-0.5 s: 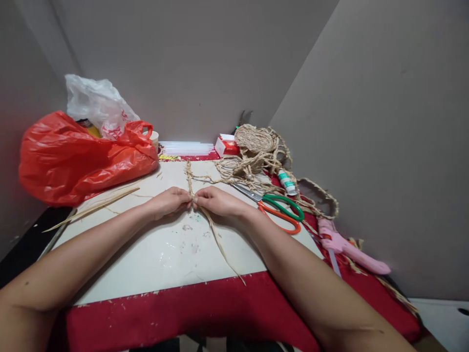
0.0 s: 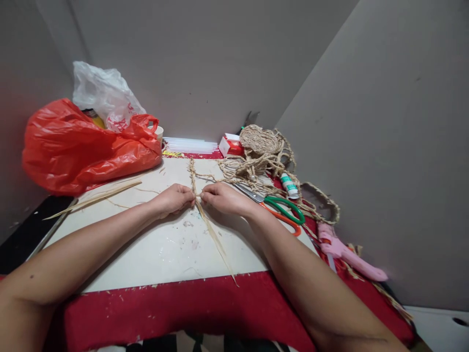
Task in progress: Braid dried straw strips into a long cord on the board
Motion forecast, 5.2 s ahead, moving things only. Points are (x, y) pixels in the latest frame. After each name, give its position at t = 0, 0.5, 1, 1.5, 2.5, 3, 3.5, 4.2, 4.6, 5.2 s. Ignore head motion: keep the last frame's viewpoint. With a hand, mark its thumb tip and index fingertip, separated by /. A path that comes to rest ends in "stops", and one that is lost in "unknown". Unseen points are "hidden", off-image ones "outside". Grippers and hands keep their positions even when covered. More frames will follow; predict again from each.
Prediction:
braided straw cord: (194, 186) (192, 185) (191, 188) (191, 186) hidden hidden (189, 181) (190, 178) stops
wide dried straw husk: (101, 198) (101, 198) (101, 198) (101, 198) (93, 204) (190, 216) (199, 239) (185, 243) (195, 241) (194, 250)
right hand: (204, 197)/(206, 206) (192, 224)/(200, 231) (191, 190)/(197, 204) (190, 195)/(202, 205) (129, 194)/(126, 193) (174, 179)/(177, 174) (196, 210)/(200, 211) (189, 213)/(196, 215) (191, 208)/(195, 213) (186, 218)/(189, 217)

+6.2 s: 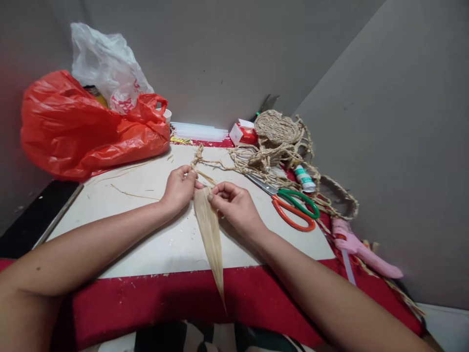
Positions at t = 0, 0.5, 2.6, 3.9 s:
wide dried straw husk: (209, 229) (204, 239) (102, 199) (102, 199)
narrow dried straw strip: hidden hidden (208, 220) (198, 246)
right hand: (208, 197)/(213, 197) (202, 202)/(204, 206) (146, 148)/(146, 163) (197, 198)/(200, 206)

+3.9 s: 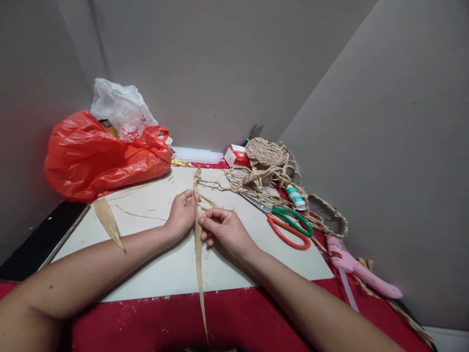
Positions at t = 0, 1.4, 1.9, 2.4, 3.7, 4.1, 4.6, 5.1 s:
narrow dried straw strip: (199, 266) hidden hidden hidden (233, 256) (224, 242) (204, 244) (200, 249)

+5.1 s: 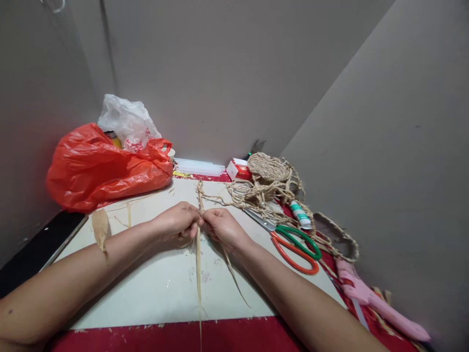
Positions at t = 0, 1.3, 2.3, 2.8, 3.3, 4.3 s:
narrow dried straw strip: (199, 269) (226, 243) (220, 245) (206, 258) (190, 272) (170, 280)
left hand: (200, 221)/(203, 227) (208, 219)/(208, 223) (210, 218)/(204, 226) (208, 219)/(199, 224) (211, 216)/(204, 224) (204, 230)/(209, 233)
right hand: (201, 215)/(204, 224) (205, 218)/(210, 223) (212, 223)/(218, 232) (204, 228)/(206, 239) (209, 206)/(214, 220) (201, 220)/(214, 232)

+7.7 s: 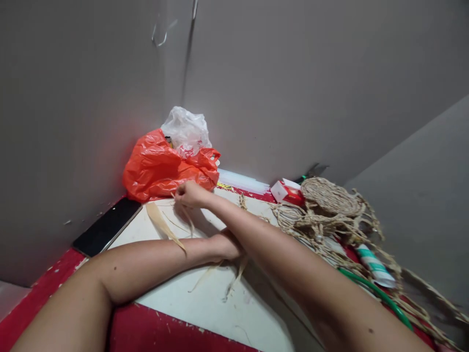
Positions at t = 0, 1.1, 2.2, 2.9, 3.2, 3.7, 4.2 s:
thin dried straw strip: (188, 217) (319, 307) outside (253, 306) (257, 309) (258, 316) (242, 301)
right hand: (179, 200)/(180, 202) (261, 247)/(271, 249) (288, 250)/(289, 251) (257, 244)/(262, 246) (257, 243)/(264, 245) (288, 232)/(285, 237) (254, 236)/(268, 253)

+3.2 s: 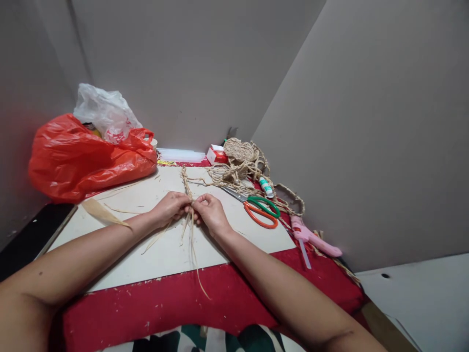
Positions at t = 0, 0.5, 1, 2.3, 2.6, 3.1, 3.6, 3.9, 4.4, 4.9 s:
thin dried straw strip: (193, 246) (192, 251) (182, 248) (184, 234) (187, 237) (193, 239) (204, 239) (210, 238) (209, 232) (207, 235)
left hand: (193, 202)/(187, 209) (194, 199)/(188, 204) (192, 202)/(188, 208) (190, 196)/(187, 197) (191, 206)/(183, 206) (194, 206)/(191, 197) (194, 201)/(193, 199) (194, 202)/(191, 204) (195, 202)/(187, 209) (194, 204)/(190, 210)
right hand: (191, 203)/(198, 202) (207, 186)/(208, 190) (188, 198)/(200, 206) (192, 200)/(195, 202) (192, 201)/(198, 203) (192, 202)/(200, 203) (193, 201)/(202, 203) (194, 201)/(199, 207) (191, 207)/(196, 212) (195, 208)/(196, 215)

